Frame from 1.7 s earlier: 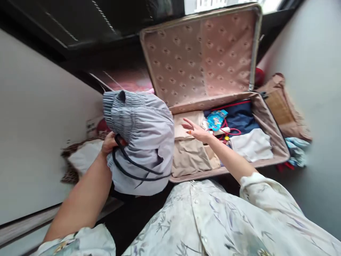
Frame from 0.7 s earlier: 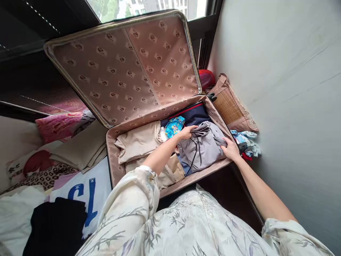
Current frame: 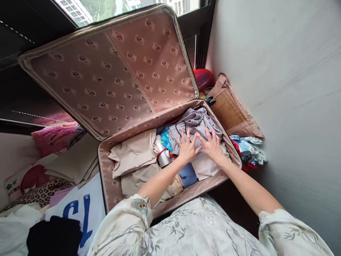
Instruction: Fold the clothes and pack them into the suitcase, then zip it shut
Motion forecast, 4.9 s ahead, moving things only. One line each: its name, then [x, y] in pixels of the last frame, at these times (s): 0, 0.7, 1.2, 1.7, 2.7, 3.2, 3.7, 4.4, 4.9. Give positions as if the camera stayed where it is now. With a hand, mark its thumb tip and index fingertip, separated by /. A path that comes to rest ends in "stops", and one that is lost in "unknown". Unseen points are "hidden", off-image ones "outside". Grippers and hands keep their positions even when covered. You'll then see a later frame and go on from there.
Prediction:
grey drawstring shorts: [194, 128] [195, 133] [195, 139] stops
beige elastic-waist shorts: [77, 160] [77, 160] [77, 160] [60, 165] [7, 179] [110, 173] [140, 182] [150, 183] [150, 182]
left hand: [199, 147]/[196, 132] [203, 151]/[199, 139] [123, 168]/[124, 161] unknown
right hand: [202, 144]/[197, 134] [193, 127]/[194, 118] [194, 151]/[194, 138] [139, 170]/[138, 159] [141, 169]/[141, 157] [120, 158]/[115, 163] [163, 189]/[163, 187] [181, 189]/[181, 191] [184, 181]/[180, 180]

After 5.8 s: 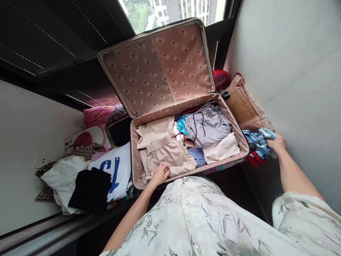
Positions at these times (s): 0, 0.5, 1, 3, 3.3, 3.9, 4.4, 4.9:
white and blue patterned socks: [264, 141] [252, 132] hidden [195, 152] [195, 152] [195, 152] [189, 143] [182, 133]
red and pale blue underwear bundle: [254, 153] [254, 153] [254, 153] hidden [269, 135] [239, 135] [192, 147] [191, 149]
right hand: [265, 138]/[267, 136] [266, 130]/[265, 126] unknown

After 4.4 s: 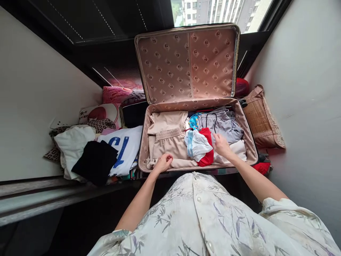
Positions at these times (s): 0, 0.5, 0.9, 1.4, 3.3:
white and blue patterned socks: [198, 141] [195, 129] [192, 119] [194, 117] [194, 117]
red garment: [261, 169] [261, 169] [261, 169] hidden [261, 119]
right hand: [212, 145]/[210, 136] [200, 148]/[201, 145] [197, 118]/[198, 115] [193, 143]/[191, 133] [254, 113]/[251, 108]

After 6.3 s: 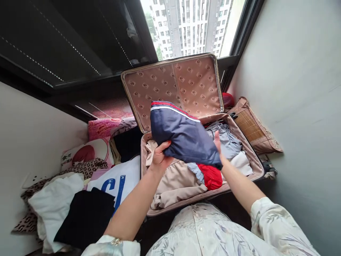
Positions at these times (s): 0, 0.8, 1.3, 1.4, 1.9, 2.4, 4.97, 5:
navy shorts with red and white stripes: [184, 135] [224, 122] [171, 144] stops
plain navy shorts: [128, 144] [128, 144] [128, 144] [128, 144] [128, 144] [128, 144] [206, 139] [206, 140]
left hand: [175, 139]/[175, 135] [209, 135]/[206, 130] [164, 152]/[158, 148] [160, 153]/[151, 149] [172, 151]/[166, 142] [172, 151]/[168, 144] [191, 136]/[188, 136] [193, 138]/[188, 137]
right hand: [214, 132]/[198, 135] [241, 122]/[241, 113] [192, 140]/[191, 129] [187, 144]/[184, 134] [178, 153]/[176, 144] [176, 150]/[174, 144] [216, 140]/[215, 133] [217, 141]/[216, 134]

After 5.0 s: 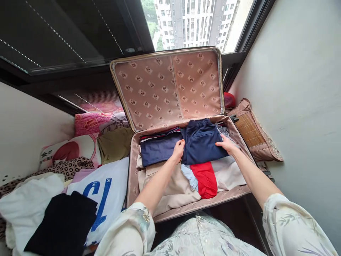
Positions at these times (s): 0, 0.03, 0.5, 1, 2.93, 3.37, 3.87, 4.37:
plain navy shorts: [204, 142] [204, 143] [210, 142] [211, 142] [211, 139] stops
khaki shorts: [115, 144] [115, 144] [115, 144] [115, 144] [160, 139] [220, 168] [225, 168] [227, 165]
left hand: [187, 139]/[184, 138] [189, 140]/[184, 139] [198, 151]/[196, 138] [210, 156]/[208, 145] [148, 171]/[149, 161] [210, 187]/[209, 177] [213, 192]/[218, 167] [213, 190]/[216, 172]
right hand: [214, 144]/[214, 137] [215, 145]/[215, 137] [226, 145]/[224, 134] [204, 139]/[204, 130] [210, 150]/[198, 149] [240, 174]/[236, 165] [226, 185]/[218, 164] [223, 178]/[218, 160]

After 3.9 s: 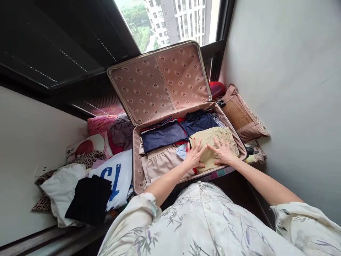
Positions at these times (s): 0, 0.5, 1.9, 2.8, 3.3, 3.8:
khaki shorts: [214, 147] [217, 145] [206, 150] stops
black folded garment: [90, 200] [90, 200] [77, 203] [154, 165] [162, 164] [164, 164]
left hand: [204, 168]/[207, 146] [205, 166]/[207, 152] [64, 211]/[67, 204] [141, 176]/[138, 164] [163, 184]/[164, 166] [153, 184]/[156, 175]
right hand: [217, 162]/[208, 144] [217, 158]/[211, 143] [182, 163]/[181, 156] [160, 171]/[163, 160] [167, 170]/[157, 161] [170, 169]/[162, 162]

